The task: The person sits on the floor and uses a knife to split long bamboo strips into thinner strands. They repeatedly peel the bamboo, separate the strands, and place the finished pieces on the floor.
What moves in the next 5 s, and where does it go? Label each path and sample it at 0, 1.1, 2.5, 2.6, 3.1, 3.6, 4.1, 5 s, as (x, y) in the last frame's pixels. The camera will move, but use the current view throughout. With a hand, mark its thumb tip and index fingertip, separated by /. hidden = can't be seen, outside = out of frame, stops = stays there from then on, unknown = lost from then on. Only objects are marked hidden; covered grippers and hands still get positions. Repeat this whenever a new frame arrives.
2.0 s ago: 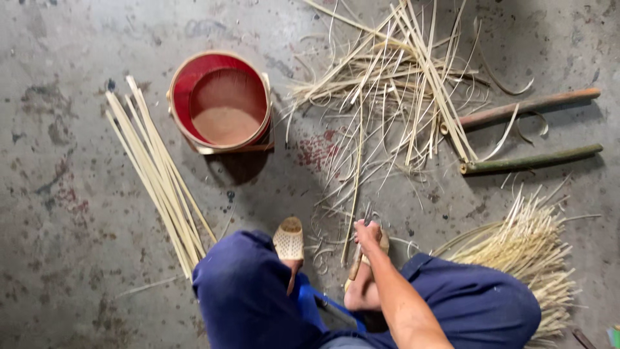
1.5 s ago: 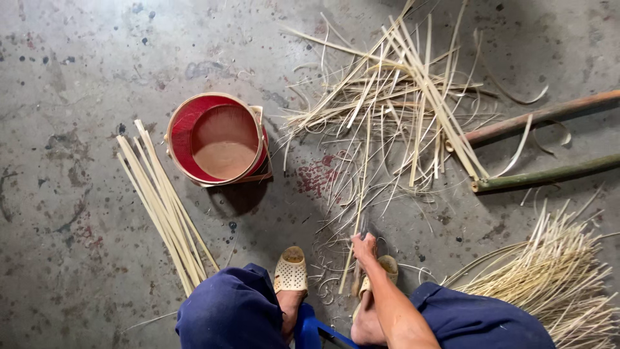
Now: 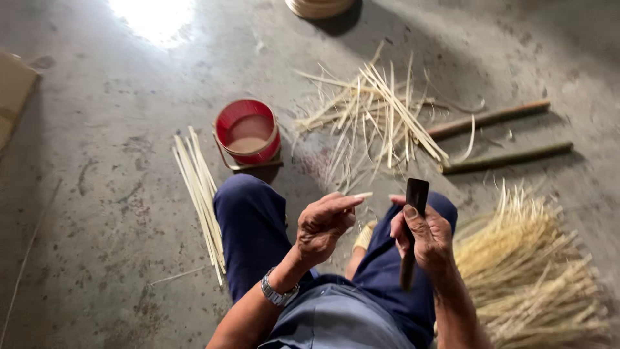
knife with dark blade and wooden handle: (412, 231) (379, 251) (377, 271) (378, 269) (380, 270) (404, 254) (425, 240) (414, 237)
long greenish bamboo strip: (349, 199) (343, 235) (342, 252) (342, 254) (348, 260) (362, 256) (386, 251) (446, 259)
left hand: (357, 217)/(363, 201) (358, 250)/(363, 228) (360, 260)/(366, 241) (362, 261)/(367, 242) (370, 260)/(376, 240) (361, 241)/(366, 229) (356, 239)/(363, 218) (355, 236)/(357, 228)
right hand: (410, 210)/(395, 201) (376, 263)/(367, 241) (379, 281)/(369, 250) (380, 278)/(370, 252) (389, 278)/(382, 260) (395, 257)/(390, 242) (411, 245)/(409, 236) (406, 244)/(402, 234)

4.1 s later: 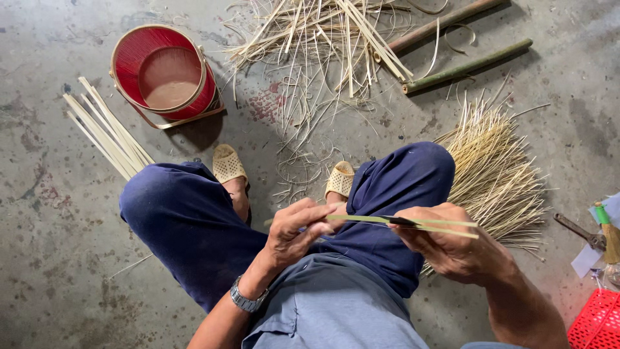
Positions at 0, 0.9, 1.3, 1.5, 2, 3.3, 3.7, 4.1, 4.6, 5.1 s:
knife with dark blade and wooden handle: (412, 226) (398, 223) (374, 221) (394, 212) (372, 212) (363, 206) (374, 202) (349, 211) (384, 205) (362, 199)
long greenish bamboo strip: (363, 219) (429, 221) (437, 218) (461, 205) (464, 197) (471, 173) (462, 176) (466, 179) (460, 112) (432, 94)
left hand: (333, 227)/(337, 203) (330, 224)/(332, 215) (351, 227)/(355, 207) (323, 228)/(332, 210) (326, 222)/(331, 214) (333, 221)/(334, 191) (315, 218)/(315, 212) (329, 217)/(332, 216) (326, 210)/(332, 207) (327, 198)/(329, 194)
right hand: (396, 233)/(393, 223) (390, 231)/(385, 222) (369, 229)/(366, 224) (387, 224)/(381, 216) (368, 223)/(366, 218) (360, 220)/(352, 216) (370, 218)/(362, 214) (349, 226)/(335, 214) (366, 195)/(359, 202) (344, 178)/(342, 180)

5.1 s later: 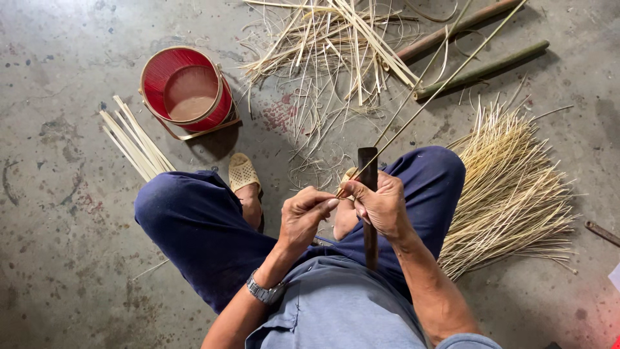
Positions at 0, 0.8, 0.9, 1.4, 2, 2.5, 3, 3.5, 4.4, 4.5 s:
knife with dark blade and wooden handle: (369, 204) (367, 204) (351, 212) (398, 181) (410, 190) (423, 201) (411, 211) (381, 247) (372, 255) (369, 260)
long greenish bamboo strip: (431, 99) (277, 121) (280, 149) (436, 125) (354, 121) (319, 193) (317, 202) (317, 212) (302, 210) (302, 210)
thin split bamboo strand: (412, 92) (340, 191) hidden hidden hidden hidden hidden hidden hidden hidden
left hand: (335, 204)/(337, 200) (273, 178)/(279, 174) (276, 180)/(281, 176) (316, 214)/(316, 210) (350, 151)/(344, 123) (359, 205)/(368, 190) (364, 215)/(366, 200) (354, 242)/(355, 224) (352, 246)/(353, 229) (351, 249)/(351, 233)
right hand: (350, 184)/(348, 186) (344, 180)/(346, 185) (326, 189)/(332, 189) (401, 148)/(385, 145) (310, 192)/(310, 184) (420, 193)/(399, 165) (386, 209)/(377, 197) (377, 255)/(368, 235) (371, 262)/(361, 241) (374, 259)/(359, 234)

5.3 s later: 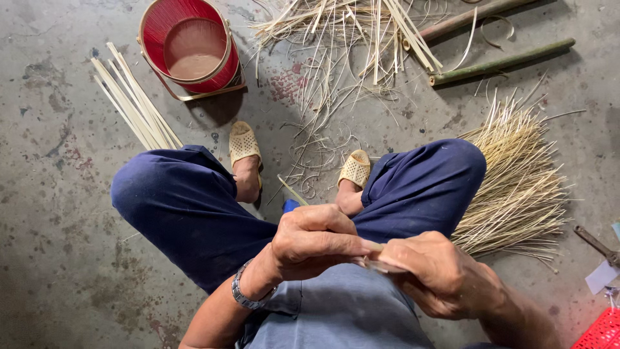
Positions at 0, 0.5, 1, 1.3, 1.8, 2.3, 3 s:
knife with dark blade and wooden handle: (387, 267) (385, 261) (385, 262) (385, 262) (380, 261) (391, 255) (409, 245)
long greenish bamboo strip: (325, 217) (317, 214) (318, 214) (318, 214) (309, 217) (320, 222) (337, 225)
left hand: (365, 260)/(367, 244) (363, 260)/(366, 242) (364, 259)/(367, 242) (363, 259)/(366, 242) (363, 260)/(358, 243) (356, 257)/(357, 225) (346, 237)/(345, 215)
right hand: (388, 279)/(373, 259) (385, 274)/(372, 257) (381, 271)/(369, 252) (379, 271)/(370, 255) (385, 268)/(378, 256) (383, 262)/(379, 245) (393, 251)/(391, 241)

